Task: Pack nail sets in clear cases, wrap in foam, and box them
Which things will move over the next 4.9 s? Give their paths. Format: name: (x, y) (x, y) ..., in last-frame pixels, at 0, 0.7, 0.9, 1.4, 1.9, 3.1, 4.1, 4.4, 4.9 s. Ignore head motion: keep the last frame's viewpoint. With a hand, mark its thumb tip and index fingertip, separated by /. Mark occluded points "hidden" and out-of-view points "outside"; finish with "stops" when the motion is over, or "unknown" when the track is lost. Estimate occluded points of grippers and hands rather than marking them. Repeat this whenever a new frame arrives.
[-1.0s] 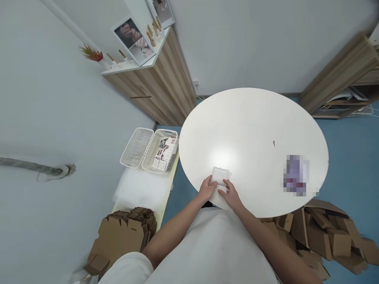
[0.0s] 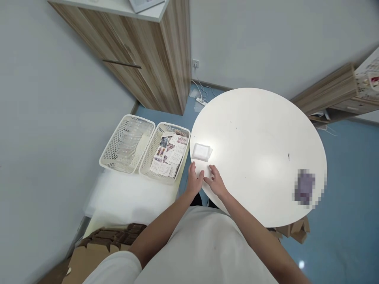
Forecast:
brown cardboard mailer box: (92, 264) (92, 264) (92, 264) (92, 264) (115, 270) (124, 281) (234, 222) (252, 210) (250, 192)
left hand: (202, 171)/(194, 161) (197, 242)/(192, 230) (178, 264)/(172, 250) outside outside outside (206, 250)/(205, 233) (230, 226)/(229, 213) (230, 199)/(227, 191)
right hand: (205, 178)/(210, 165) (208, 233)/(203, 222) (195, 250)/(191, 238) (155, 272)/(150, 257) (145, 264)/(136, 253) (148, 273)/(145, 253) (275, 245)/(264, 225) (287, 233)/(276, 226) (279, 227)/(275, 212)

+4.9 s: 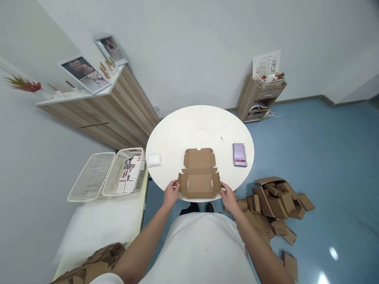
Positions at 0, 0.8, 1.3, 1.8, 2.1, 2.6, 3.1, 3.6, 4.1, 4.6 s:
brown cardboard mailer box: (200, 175) (196, 167) (194, 163) (192, 166) (193, 171) (191, 171) (190, 173) (187, 174) (184, 177) (184, 178)
left hand: (178, 184)/(178, 180) (189, 192)/(193, 184) (188, 183)/(188, 167) (185, 185)/(190, 167) (185, 192)/(188, 172) (174, 187)/(171, 178) (175, 184)/(176, 182) (176, 184)/(174, 180) (175, 187)/(170, 179) (178, 199)/(175, 175)
right hand: (221, 190)/(220, 181) (213, 163)/(218, 157) (208, 158)/(207, 159) (202, 173)/(208, 158) (201, 191)/(197, 172) (199, 191)/(196, 171) (195, 193)/(194, 171) (191, 198)/(190, 173) (189, 202)/(188, 176) (192, 194)/(197, 173)

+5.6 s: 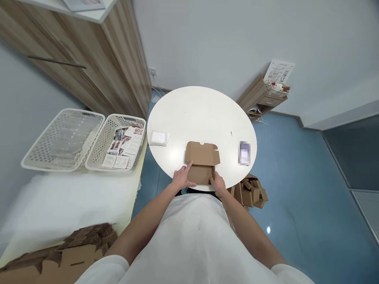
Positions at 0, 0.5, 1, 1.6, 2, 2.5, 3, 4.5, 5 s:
white foam-wrapped nail case: (159, 138) (159, 138) (159, 138) (159, 138) (159, 138) (159, 136) (180, 151) (232, 162) (232, 162)
brown cardboard mailer box: (201, 163) (209, 160) (219, 148) (220, 148) (220, 148) (220, 148) (220, 148) (219, 150) (220, 154)
left hand: (196, 185)/(192, 162) (204, 181)/(194, 163) unknown
right hand: (212, 179)/(212, 178) (216, 175)/(219, 170) (222, 169)/(229, 161) (221, 175)/(230, 166) (205, 173)/(204, 172) (165, 144)/(171, 138) (186, 155)/(187, 153) (240, 147)/(232, 146) (243, 148)/(231, 148)

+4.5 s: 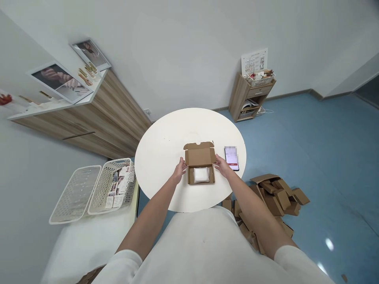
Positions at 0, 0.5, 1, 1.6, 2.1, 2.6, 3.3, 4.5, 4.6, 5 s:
brown cardboard mailer box: (200, 164) (201, 167) (200, 177) (200, 177) (198, 175) (199, 177) (199, 179) (184, 188) (182, 191) (183, 194)
left hand: (181, 158)/(185, 160) (178, 162)/(188, 163) (183, 172)/(190, 173) (191, 183)/(188, 177) (190, 181)/(185, 172) (188, 180)/(186, 172) (187, 182)/(184, 175) (171, 198)/(171, 194) (170, 199)/(168, 193) (173, 200)/(171, 191)
right hand: (217, 155)/(212, 156) (221, 155)/(211, 158) (215, 168)/(211, 169) (213, 181)/(211, 175) (213, 176)/(212, 167) (213, 170)/(210, 169) (212, 177)/(211, 172) (196, 199)/(195, 193) (194, 201)/(196, 192) (186, 210)/(194, 198)

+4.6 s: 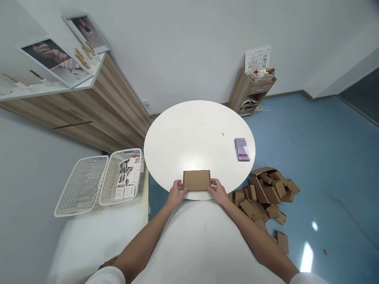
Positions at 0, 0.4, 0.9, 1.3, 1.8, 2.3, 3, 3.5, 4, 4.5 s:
brown cardboard mailer box: (197, 180) (196, 183) (197, 187) (197, 187) (227, 185) (304, 213) hidden hidden hidden hidden
left hand: (187, 188)/(183, 182) (189, 189)/(185, 180) (188, 190)/(185, 182) (189, 180)/(188, 178) (218, 175)/(215, 176) (301, 200)/(290, 194) (278, 200)/(269, 193) (232, 202)/(225, 198) (192, 225)/(188, 216) (140, 247)/(143, 237)
right hand: (210, 189)/(210, 181) (204, 198)/(209, 187) (206, 197)/(214, 189) (207, 196)/(212, 188) (238, 193)/(242, 183) (314, 227)/(321, 226) (301, 220)/(312, 215) (257, 197)/(252, 187) (214, 227)/(211, 212) (158, 241)/(156, 227)

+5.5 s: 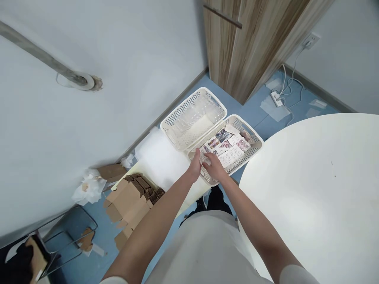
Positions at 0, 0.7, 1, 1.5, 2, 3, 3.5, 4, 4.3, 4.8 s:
clear case of pink nails: (203, 159) (205, 156) (204, 181) (216, 259) outside outside outside (291, 265) (257, 218) (255, 208)
left hand: (196, 149)/(205, 150) (197, 157)/(201, 151) (195, 192)/(190, 171) (212, 268)/(217, 237) outside/(276, 283) outside outside (281, 268)/(295, 252) (250, 220)/(259, 209) (242, 215)/(252, 209)
right hand: (203, 163)/(203, 155) (208, 161)/(207, 156) (208, 192)/(209, 181) outside/(226, 263) outside outside outside (287, 280)/(301, 265) (254, 228)/(267, 218) (244, 227)/(254, 215)

